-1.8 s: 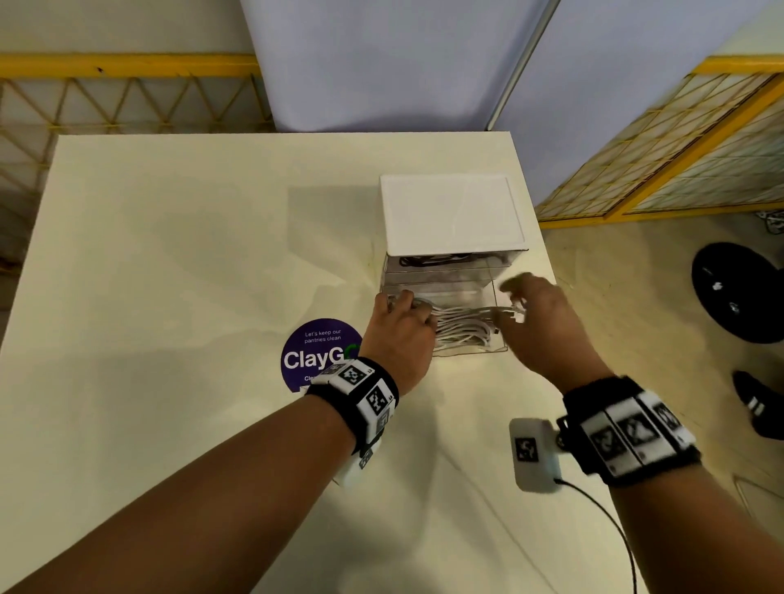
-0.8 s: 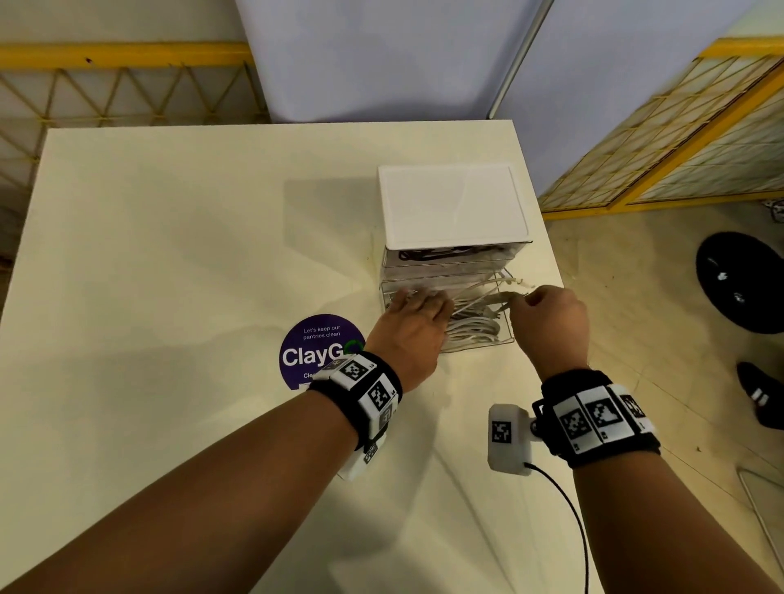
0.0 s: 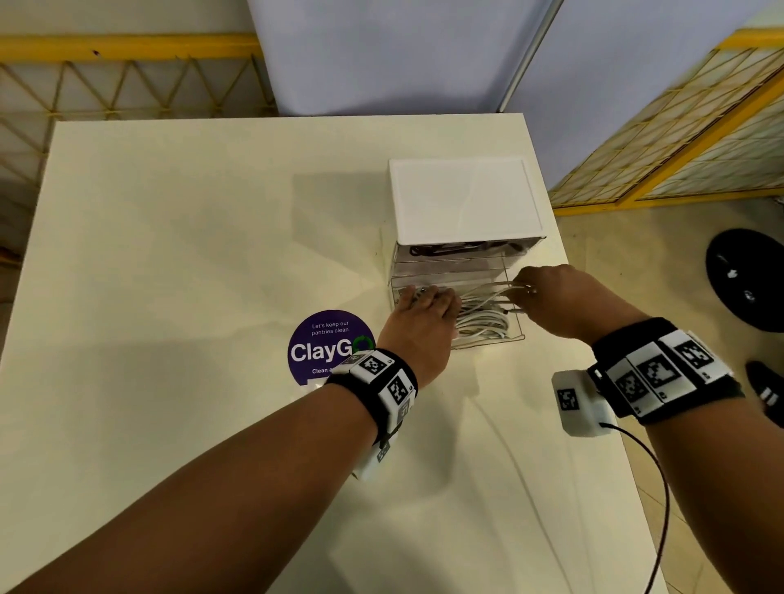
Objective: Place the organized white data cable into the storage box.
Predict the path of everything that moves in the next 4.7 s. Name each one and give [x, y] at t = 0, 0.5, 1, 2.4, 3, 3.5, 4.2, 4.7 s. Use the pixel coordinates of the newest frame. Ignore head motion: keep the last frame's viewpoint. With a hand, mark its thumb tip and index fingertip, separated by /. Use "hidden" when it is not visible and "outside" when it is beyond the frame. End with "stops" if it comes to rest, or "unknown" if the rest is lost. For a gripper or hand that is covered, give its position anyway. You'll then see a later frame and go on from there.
coiled white data cable: [466, 316] [464, 316] [465, 314] [456, 318] [461, 313] [466, 312] [463, 300] [463, 304]
left hand: [450, 325]/[455, 290] [450, 326]/[456, 292] [450, 327]/[455, 293] [442, 330]/[445, 292] [446, 329]/[459, 289] [453, 323]/[462, 286] [444, 313]/[453, 274] [439, 318]/[444, 311]
right hand: [514, 290]/[520, 290] [505, 298]/[531, 320] [510, 303]/[517, 308] [489, 300]/[484, 300] [477, 350]/[470, 338] [476, 346]/[468, 353] [466, 335]/[462, 339] [528, 312]/[533, 303]

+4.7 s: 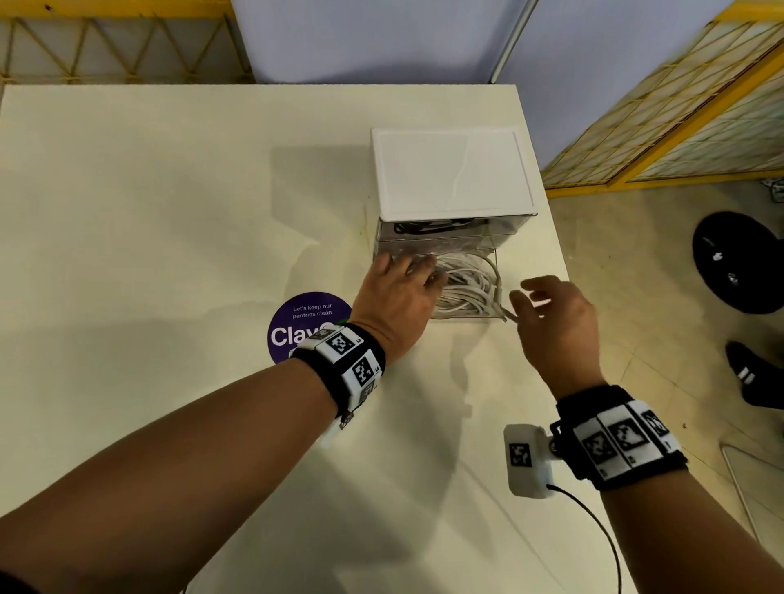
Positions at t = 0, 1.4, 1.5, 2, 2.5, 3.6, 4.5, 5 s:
coiled white data cable: [451, 285] [432, 277] [432, 275] [438, 279] [440, 279] [442, 273] stops
left hand: [426, 300]/[431, 293] [432, 312]/[436, 294] [433, 311]/[436, 295] [436, 332]/[434, 285] [427, 324]/[434, 286] [444, 318]/[450, 273] [440, 322]/[449, 273] [431, 321]/[449, 274]
right hand: [517, 293]/[523, 284] [460, 273]/[459, 272] [446, 293]/[447, 281] [485, 328]/[457, 284] [516, 330]/[461, 296] [492, 251]/[501, 274] [486, 256]/[486, 275] [492, 285]/[492, 286]

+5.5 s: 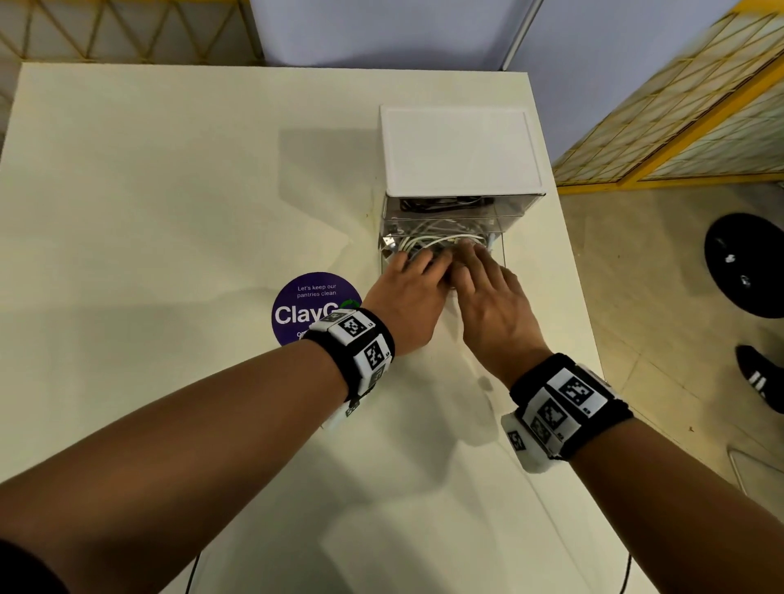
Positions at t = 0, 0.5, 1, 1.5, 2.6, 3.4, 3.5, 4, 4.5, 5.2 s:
coiled white data cable: [443, 252] [439, 254] [437, 257] [439, 248] [443, 245] [447, 245] [449, 244] [447, 242] [442, 242] [435, 229]
clear plastic drawer: [442, 258] [442, 258] [442, 258] [444, 250] [444, 251] [441, 248] [441, 247] [442, 247] [443, 246] [438, 240]
left hand: [432, 304]/[447, 271] [411, 262]/[403, 262] [401, 240]/[378, 259] [418, 251]/[407, 256] [406, 258]/[405, 261] [437, 287]/[436, 281] [426, 290]/[430, 290] [411, 283]/[416, 280] [404, 218]/[395, 222] [399, 190]/[388, 157]
right hand: [465, 294]/[457, 270] [470, 292]/[450, 267] [476, 295]/[451, 262] [472, 283]/[449, 258] [501, 267]/[482, 261] [500, 277]/[484, 272] [497, 277]/[484, 274] [499, 280]/[484, 269] [484, 274]/[471, 247] [484, 259]/[481, 240]

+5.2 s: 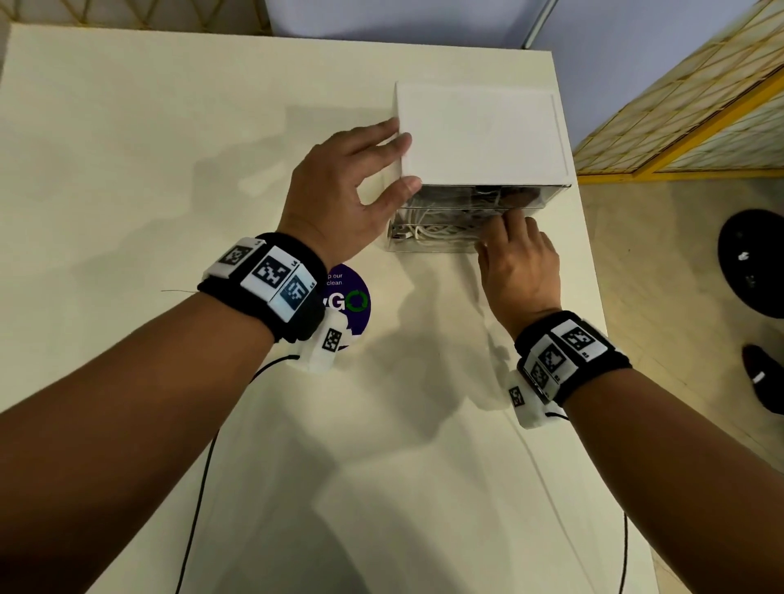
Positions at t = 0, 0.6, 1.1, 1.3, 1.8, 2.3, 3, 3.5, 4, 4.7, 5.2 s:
right hand: [498, 251]/[496, 232] [495, 238]/[494, 240] [481, 235]/[501, 255] [480, 235]/[531, 232] [463, 230]/[521, 208] [482, 229]/[525, 199] [493, 227]/[519, 207] [443, 260]/[447, 236] [448, 253]/[453, 232] [482, 255]/[489, 234] [493, 251]/[482, 249]

